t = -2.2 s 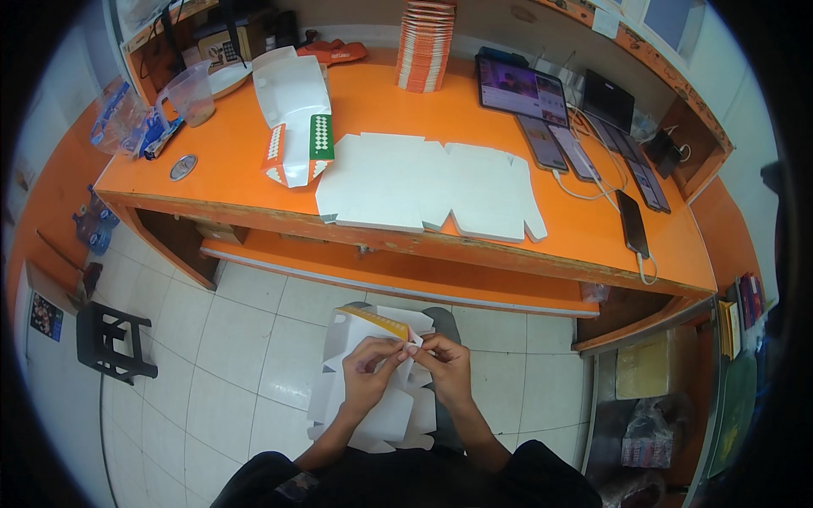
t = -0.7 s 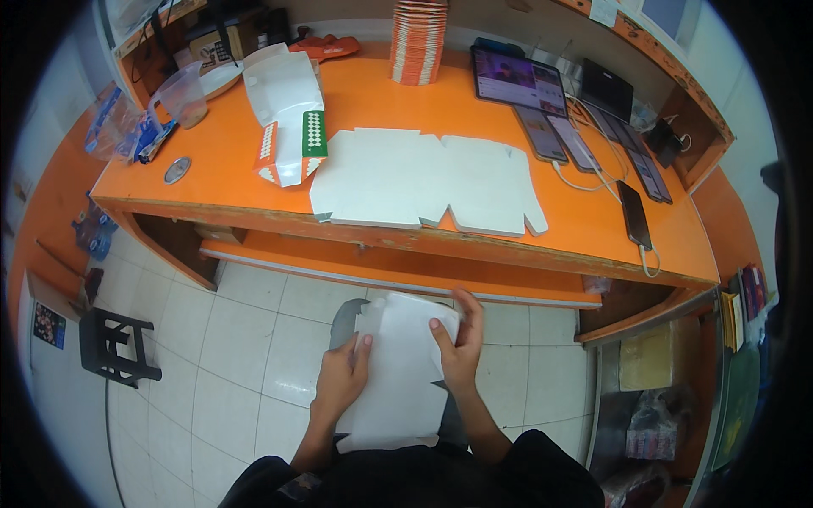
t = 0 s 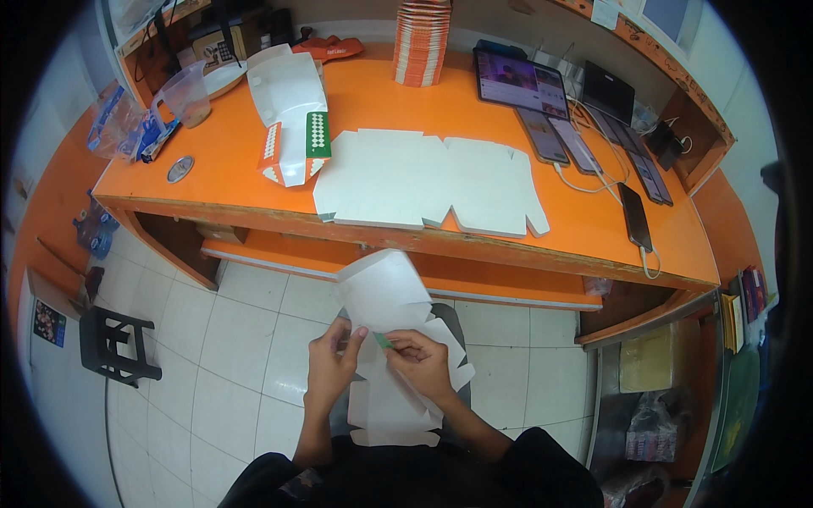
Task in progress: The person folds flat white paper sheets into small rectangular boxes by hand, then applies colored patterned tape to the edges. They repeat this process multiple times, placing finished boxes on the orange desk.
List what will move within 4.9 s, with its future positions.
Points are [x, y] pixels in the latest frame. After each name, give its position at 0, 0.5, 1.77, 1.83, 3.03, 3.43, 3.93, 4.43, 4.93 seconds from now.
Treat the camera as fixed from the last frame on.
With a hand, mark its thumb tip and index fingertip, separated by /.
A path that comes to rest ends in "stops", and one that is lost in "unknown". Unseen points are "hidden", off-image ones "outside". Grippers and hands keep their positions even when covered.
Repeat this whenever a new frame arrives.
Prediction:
white paper food box with yellow, green and orange print: [401, 333] [415, 337] [425, 347] [424, 347] [438, 330] [395, 315] [417, 350] [422, 359] [424, 371]
left hand: [364, 330]/[357, 338] [393, 347]/[393, 333] [382, 339]/[386, 332] [385, 341]/[389, 335] [399, 364]/[383, 319] [365, 345]/[354, 325] [375, 362]/[368, 355] [376, 388]/[372, 378] [377, 398]/[379, 382]
right hand: [386, 352]/[385, 335] [406, 343]/[403, 330] [399, 350]/[401, 335] [402, 348]/[403, 333] [394, 353]/[398, 315] [375, 383]/[374, 355] [381, 385]/[380, 375] [388, 385]/[383, 382] [381, 422]/[380, 405]

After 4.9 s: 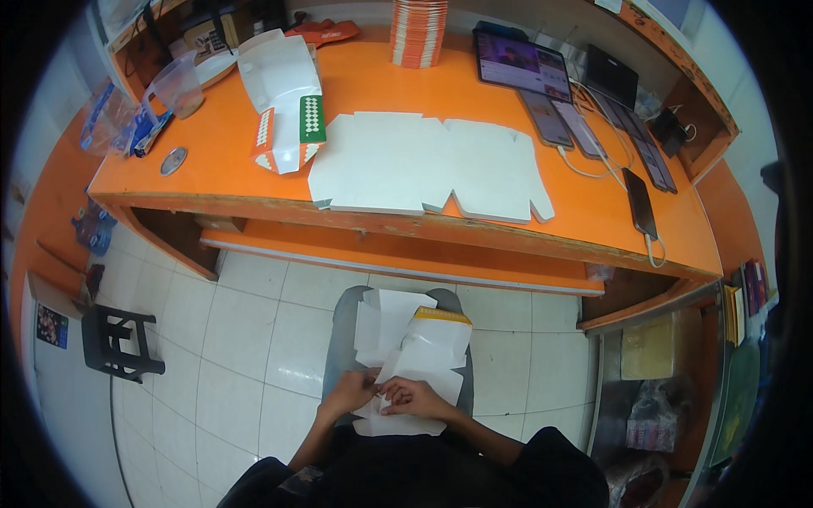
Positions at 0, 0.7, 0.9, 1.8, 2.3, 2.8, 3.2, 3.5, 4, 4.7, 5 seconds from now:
white paper food box with yellow, green and orange print: [426, 358] [419, 349] [423, 346] [427, 353] [431, 346] [436, 343] [428, 329] [380, 312] [377, 322] [386, 312] [339, 357]
left hand: [379, 387]/[381, 370] [373, 370]/[374, 359] [374, 367]/[373, 351] [382, 384]/[381, 365] [384, 373]/[383, 357] [384, 356]/[383, 353] [374, 355]/[368, 352] [344, 341]/[340, 338] [349, 343]/[341, 344] [401, 364]/[395, 360] [394, 356]/[397, 355]
right hand: [383, 412]/[382, 394] [378, 403]/[376, 384] [380, 393]/[379, 376] [388, 382]/[389, 372] [392, 369]/[387, 367] [389, 353]/[384, 352] [382, 356]/[382, 350] [424, 333]/[433, 321] [400, 361]/[398, 345] [412, 354]/[411, 356] [405, 362]/[403, 359]

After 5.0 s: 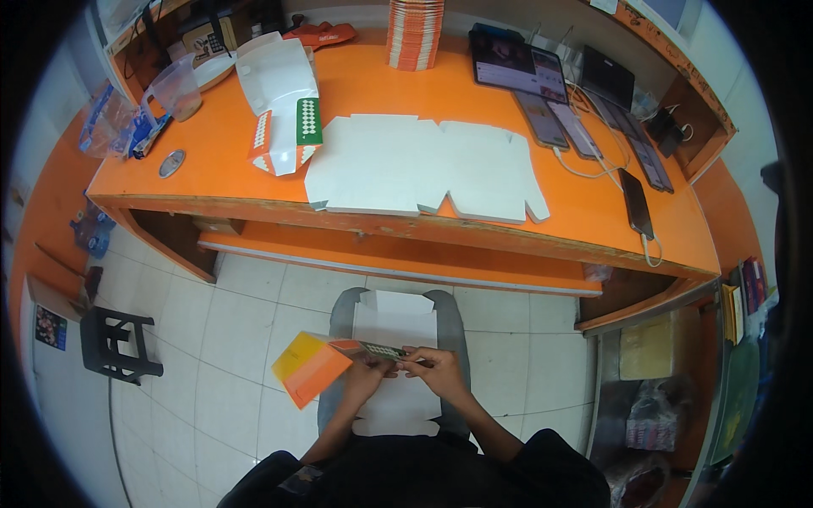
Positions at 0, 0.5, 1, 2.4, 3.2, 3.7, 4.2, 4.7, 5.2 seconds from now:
white paper food box with yellow, green and orange print: [337, 358] [341, 350] [366, 326] [365, 326] [382, 305] [398, 300] [394, 297] [387, 319] [366, 345]
left hand: [391, 357]/[394, 356] [397, 368]/[395, 362] [403, 373]/[404, 369] [390, 358]/[392, 349] [393, 349]/[390, 332] [386, 348]/[382, 338] [390, 356]/[381, 332] [384, 356]/[383, 344] [342, 383]/[334, 373]
right hand: [402, 363]/[401, 360] [405, 365]/[402, 362] [412, 372]/[414, 372] [398, 367]/[402, 340] [410, 353]/[415, 335] [420, 344]/[434, 336] [412, 353]/[416, 332] [411, 357]/[409, 345] [421, 350]/[415, 335]

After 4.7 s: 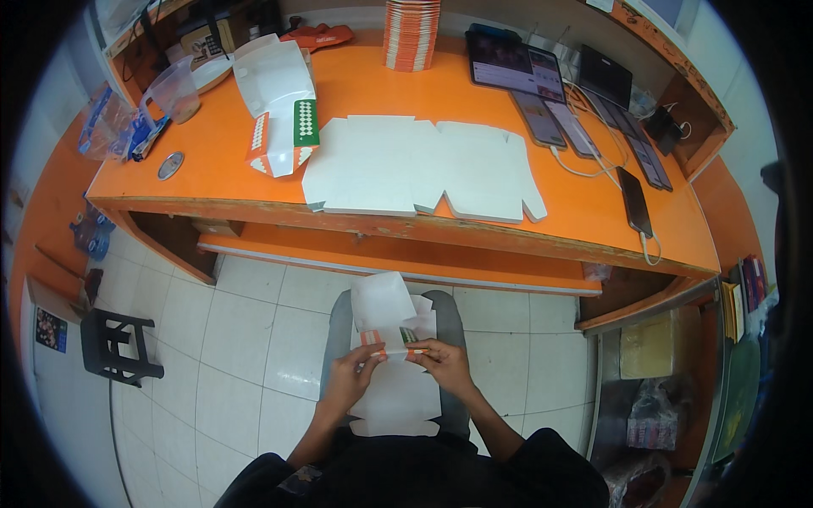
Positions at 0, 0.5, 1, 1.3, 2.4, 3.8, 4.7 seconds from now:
white paper food box with yellow, green and orange print: [386, 320] [365, 346] [128, 194] [222, 128] [233, 127] [221, 124] [318, 318]
left hand: [383, 357]/[382, 344] [341, 383]/[333, 374] [132, 330]/[123, 310] [222, 179]/[211, 165] [373, 334]/[358, 310] [216, 188]/[209, 153] [363, 348]/[351, 315]
right hand: [410, 358]/[408, 346] [419, 351]/[414, 336] [430, 338]/[418, 339] [435, 325]/[428, 322] [378, 308]/[381, 290] [390, 307]/[387, 288] [343, 343]/[348, 302]

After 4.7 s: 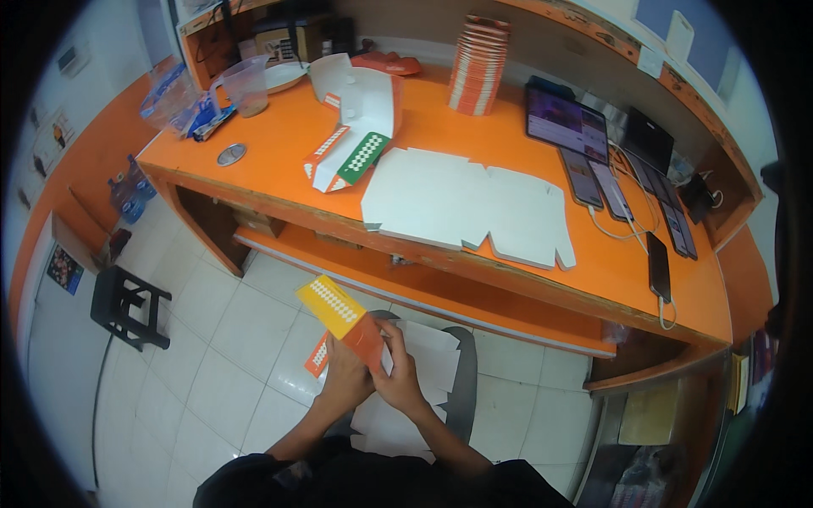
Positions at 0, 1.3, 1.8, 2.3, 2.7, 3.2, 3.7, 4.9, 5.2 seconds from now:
white paper food box with yellow, green and orange print: [343, 330] [379, 357] [376, 348] [366, 351] [398, 361] [334, 299] [270, 147] [285, 144] [285, 144]
left hand: [381, 365]/[379, 332] [400, 362]/[398, 349] [401, 368]/[401, 358] [393, 361]/[389, 342] [405, 376]/[399, 353] [330, 349]/[295, 317] [257, 169]/[252, 156] [389, 345]/[389, 335] [391, 339]/[396, 325]
right hand: [365, 356]/[379, 319] [411, 359]/[412, 350] [414, 361]/[413, 351] [398, 374]/[397, 352] [422, 353]/[432, 343] [412, 352]/[419, 327] [430, 331]/[437, 317] [426, 343]/[433, 318] [415, 342]/[421, 316]

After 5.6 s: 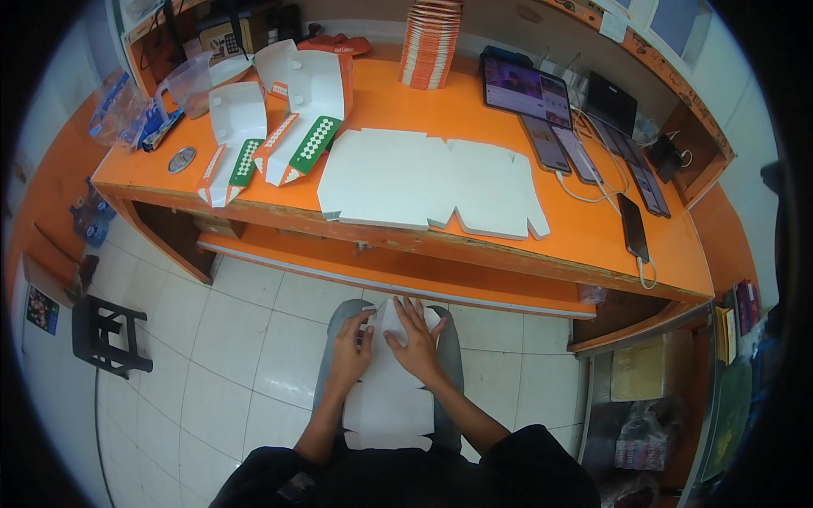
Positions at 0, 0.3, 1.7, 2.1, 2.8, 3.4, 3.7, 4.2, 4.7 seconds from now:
white paper box blank with printed underside: [390, 377] [390, 378] [392, 382] [395, 381] [397, 380] [401, 380] [413, 377] [396, 369] [396, 380]
left hand: [369, 328]/[372, 313] [370, 329]/[373, 314] [380, 334]/[382, 324] [392, 339]/[393, 323] [391, 340]/[389, 327] [406, 353]/[398, 325] [379, 332]/[380, 316] [376, 322]/[366, 303] [404, 323]/[396, 318]
right hand: [387, 335]/[396, 299] [385, 343]/[397, 305] [401, 331]/[407, 328] [402, 338]/[402, 331] [404, 347]/[400, 339] [414, 339]/[407, 336] [422, 333]/[422, 326] [439, 330]/[441, 316] [414, 343]/[414, 336]

